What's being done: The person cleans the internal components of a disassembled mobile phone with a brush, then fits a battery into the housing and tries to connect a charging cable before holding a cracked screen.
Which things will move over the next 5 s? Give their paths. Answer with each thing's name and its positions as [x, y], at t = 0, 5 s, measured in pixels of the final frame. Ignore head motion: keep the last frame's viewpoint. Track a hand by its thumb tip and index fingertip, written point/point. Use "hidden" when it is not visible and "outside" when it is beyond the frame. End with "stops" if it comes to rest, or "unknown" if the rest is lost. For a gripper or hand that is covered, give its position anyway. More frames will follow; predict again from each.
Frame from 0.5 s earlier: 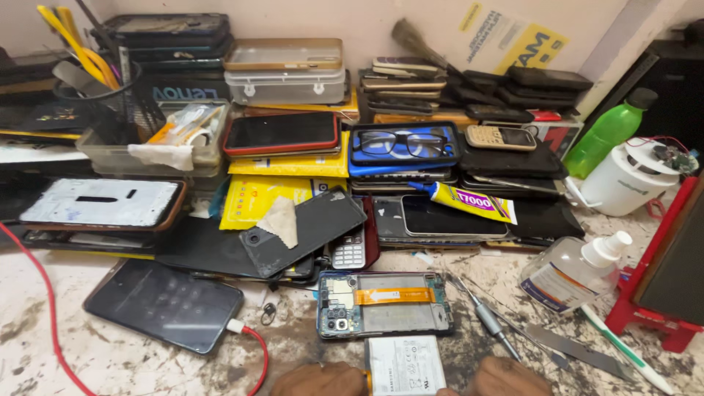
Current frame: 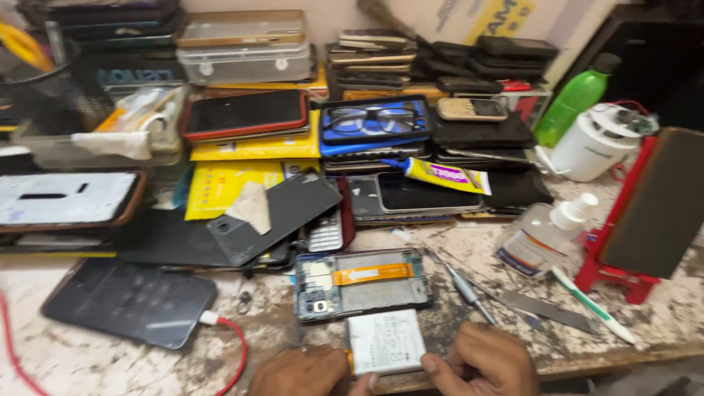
left hand: [371, 377]/[340, 375] [121, 94]/[113, 98]

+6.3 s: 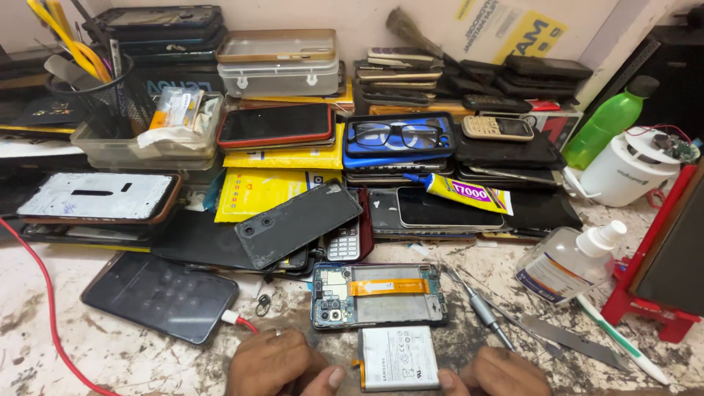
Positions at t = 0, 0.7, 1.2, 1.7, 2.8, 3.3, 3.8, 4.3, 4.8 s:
left hand: [337, 370]/[318, 371] [348, 379]/[313, 385] [350, 385]/[307, 390] [345, 389]/[311, 392] [344, 395]/outside [349, 387]/[311, 392] [348, 385]/[310, 394] [348, 382]/[309, 391] [343, 381]/[307, 391]
right hand: [446, 368]/[469, 383] [442, 366]/[467, 383] [443, 360]/[465, 374] [436, 357]/[465, 369] [433, 356]/[461, 364] [439, 356]/[468, 368] [437, 353]/[463, 365] [443, 352]/[467, 365] [438, 354]/[466, 364]

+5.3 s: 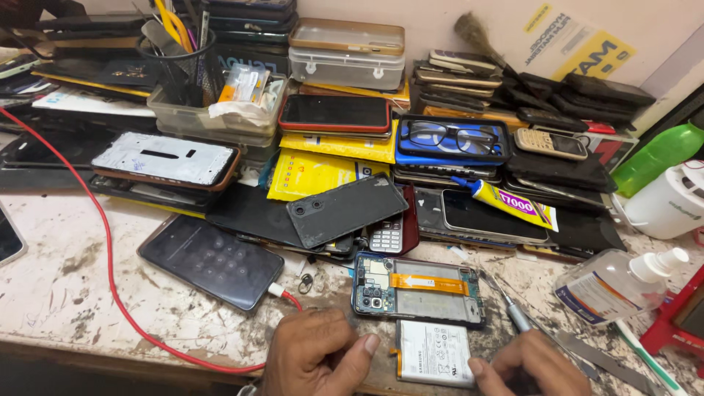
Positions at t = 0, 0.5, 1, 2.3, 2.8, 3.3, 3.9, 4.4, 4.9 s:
opened phone housing with orange flex cable: [417, 290] [417, 290] [417, 290] [417, 290] [417, 290] [416, 290] [445, 284] [411, 307] [381, 310]
blue-green phone motherboard: [374, 284] [374, 284] [374, 284] [374, 284] [374, 284] [376, 285] [404, 270] [382, 266] [360, 263]
left hand: [369, 343]/[339, 359] [351, 331]/[333, 353] [356, 341]/[329, 356] [356, 335]/[339, 350] [356, 326]/[343, 340] [342, 317]/[337, 281] [369, 293]/[333, 246] [344, 267]/[397, 240] [315, 252]/[391, 242]
right hand: [476, 358]/[499, 366] [456, 341]/[458, 268] [536, 328]/[553, 322] [458, 369]/[477, 371] [466, 359]/[479, 362] [428, 324]/[422, 255] [452, 324]/[468, 253] [412, 353]/[448, 292] [537, 342]/[546, 319]

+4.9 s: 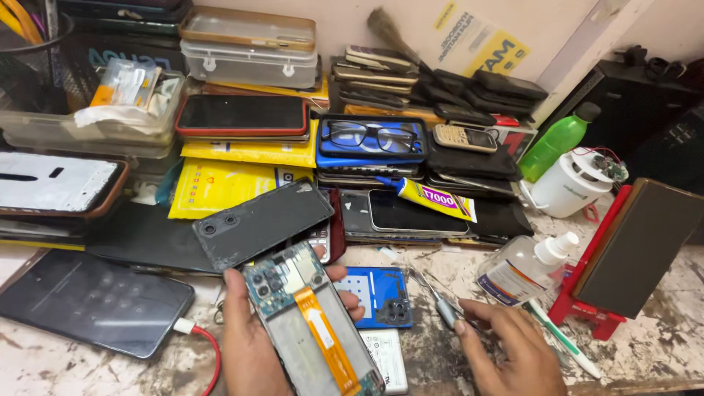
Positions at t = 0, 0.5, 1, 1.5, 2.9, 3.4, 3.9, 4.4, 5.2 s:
opened phone housing with orange flex cable: [311, 327] [328, 304] [296, 285] [263, 265] [335, 326] [337, 335] [341, 337] [331, 338] [326, 334]
blue-green phone motherboard: [285, 278] [313, 286] [266, 259] [215, 230] [306, 275] [321, 286] [325, 290] [307, 284] [296, 284]
white and green toothbrush: [563, 339] hidden hidden hidden [564, 307] [485, 313] [381, 320] [441, 315] [422, 353]
left hand: [227, 276]/[316, 251] [199, 270]/[295, 236] [86, 225]/[216, 181] [114, 260]/[229, 191] [242, 277]/[329, 243] [257, 281]/[337, 249] [264, 282]/[339, 251] [245, 280]/[332, 263] [232, 286]/[314, 246]
right hand: [466, 330]/[472, 307] [417, 288]/[419, 268] outside outside [529, 296]/[534, 283] [469, 323]/[462, 293] [417, 348]/[396, 314] [447, 348]/[444, 316] [401, 385]/[394, 348]

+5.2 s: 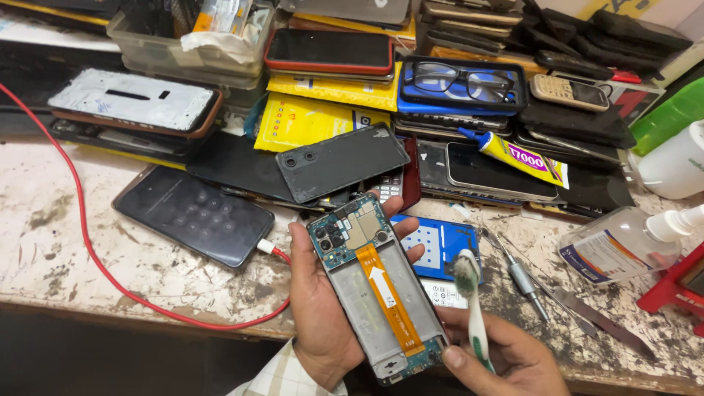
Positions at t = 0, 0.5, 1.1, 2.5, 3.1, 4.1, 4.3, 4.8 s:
blue-green phone motherboard: [351, 233] [350, 231] [358, 236] [360, 240] [373, 243] [361, 241] stops
white and green toothbrush: [477, 324] [481, 312] [478, 278] [433, 252] [431, 252] [542, 268] [532, 260] [526, 252]
left hand: [290, 225]/[377, 195] [287, 224]/[390, 202] [298, 226]/[397, 219] [307, 230]/[377, 198] [315, 226]/[389, 196] [296, 227]/[377, 194] [294, 228]/[377, 191] [298, 233]/[378, 198]
right hand: [448, 350]/[444, 313] [456, 344]/[450, 313] [486, 301]/[476, 273] [466, 299]/[447, 269] [470, 289]/[451, 258] [559, 291]/[550, 263] [557, 296]/[540, 266] [556, 296]/[547, 266]

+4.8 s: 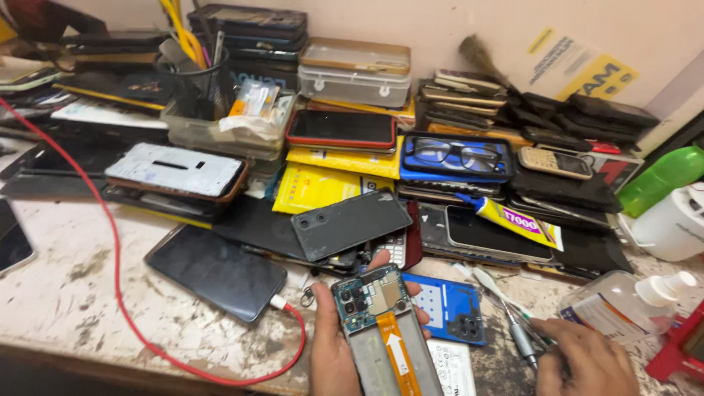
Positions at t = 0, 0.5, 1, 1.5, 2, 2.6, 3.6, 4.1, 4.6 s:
opened phone housing with orange flex cable: [386, 341] [390, 348] [387, 349] [392, 356] [398, 356] [396, 353] [387, 341] stops
blue-green phone motherboard: [371, 298] [376, 304] [375, 309] [382, 308] [390, 313] [392, 311] [411, 360] stops
white and green toothbrush: [524, 314] [531, 328] stops
left hand: [314, 289]/[384, 259] [315, 290]/[392, 260] [317, 292]/[393, 264] [323, 287]/[399, 263] [329, 291]/[402, 267] [331, 285]/[403, 263] [329, 279]/[397, 259] [326, 286]/[400, 263] [326, 285]/[401, 262]
right hand: [557, 360]/[545, 329] [447, 349]/[438, 303] [428, 347]/[419, 297] [433, 323]/[425, 295] [427, 321]/[429, 289] [430, 309]/[427, 284] [448, 362]/[454, 357] [443, 367]/[457, 361] [446, 367]/[457, 363]

